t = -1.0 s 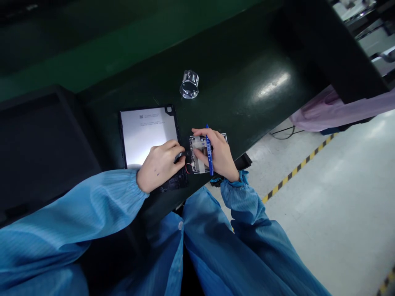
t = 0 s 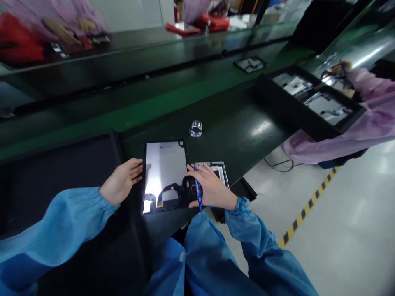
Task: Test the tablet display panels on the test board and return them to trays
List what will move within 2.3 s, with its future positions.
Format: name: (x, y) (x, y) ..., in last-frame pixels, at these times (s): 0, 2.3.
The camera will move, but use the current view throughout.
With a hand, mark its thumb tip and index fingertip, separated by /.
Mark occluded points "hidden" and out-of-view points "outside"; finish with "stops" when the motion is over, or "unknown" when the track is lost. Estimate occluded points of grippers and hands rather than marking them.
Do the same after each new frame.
blue pen: (198, 191) (194, 181)
left hand: (142, 159)/(144, 162) (133, 172)/(128, 168)
right hand: (188, 209)/(185, 177) (176, 182)/(196, 146)

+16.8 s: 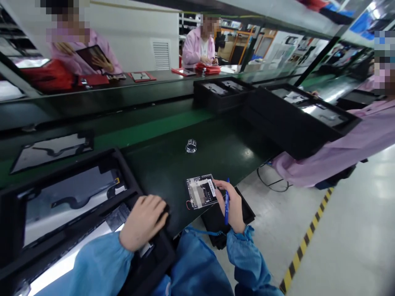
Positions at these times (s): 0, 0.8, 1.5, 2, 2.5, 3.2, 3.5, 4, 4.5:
blue pen: (226, 203) (234, 171) (235, 165) (234, 165) (241, 170) (242, 171) (242, 171) (237, 171) (237, 119)
tablet display panel: (77, 259) outside outside outside hidden hidden hidden hidden hidden
black two-slot foam tray: (83, 222) outside outside outside hidden hidden hidden hidden hidden
black two-slot foam tray: (223, 89) (223, 89) (223, 89) (223, 89) (223, 89) (207, 93) (210, 89) (194, 100) (178, 105)
tablet display panel: (233, 85) (233, 85) (233, 85) (233, 85) (233, 85) (233, 85) (224, 83) (217, 93) (197, 96)
tablet display panel: (214, 88) (214, 88) (214, 88) (214, 88) (214, 88) (214, 88) (188, 90) (172, 99) (159, 112)
right hand: (217, 190)/(215, 184) (228, 160)/(225, 160) (226, 155)/(225, 155) (225, 155)/(226, 156) (234, 157)/(229, 160) (237, 157)/(232, 163) (238, 158)/(232, 164) (237, 157)/(229, 160) (228, 113)/(233, 115)

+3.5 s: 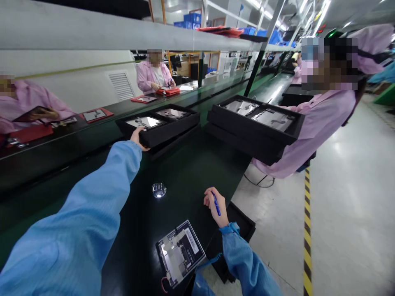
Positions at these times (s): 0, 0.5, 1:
blue pen: (217, 205) (212, 206) (197, 145)
black two-slot foam tray: (159, 123) (139, 144) (121, 156)
tablet display panel: (172, 113) (162, 132) (141, 140)
tablet display panel: (144, 123) (124, 139) (113, 157)
left hand: (145, 131)/(147, 137) (109, 149)/(116, 151) (90, 182)/(94, 181)
right hand: (208, 191)/(205, 197) (206, 192)/(201, 193) (185, 143)/(193, 140)

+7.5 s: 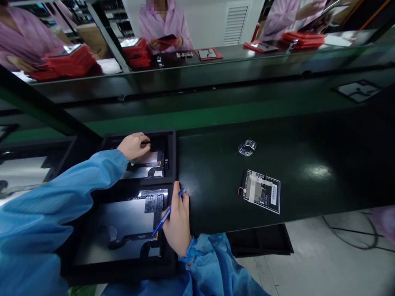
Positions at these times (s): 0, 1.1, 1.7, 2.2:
blue pen: (167, 214) (258, 207) (235, 206) (221, 198)
black two-slot foam tray: (127, 206) (127, 189) stops
tablet display panel: (141, 160) (208, 168) (206, 169) (205, 167)
tablet display panel: (122, 229) (138, 225) stops
left hand: (150, 144)/(150, 142) (225, 207)/(221, 190) (205, 167)/(209, 154) (204, 163)/(207, 161)
right hand: (172, 212)/(178, 181) (246, 200)/(252, 186) (211, 184)/(217, 193) (204, 185)/(211, 195)

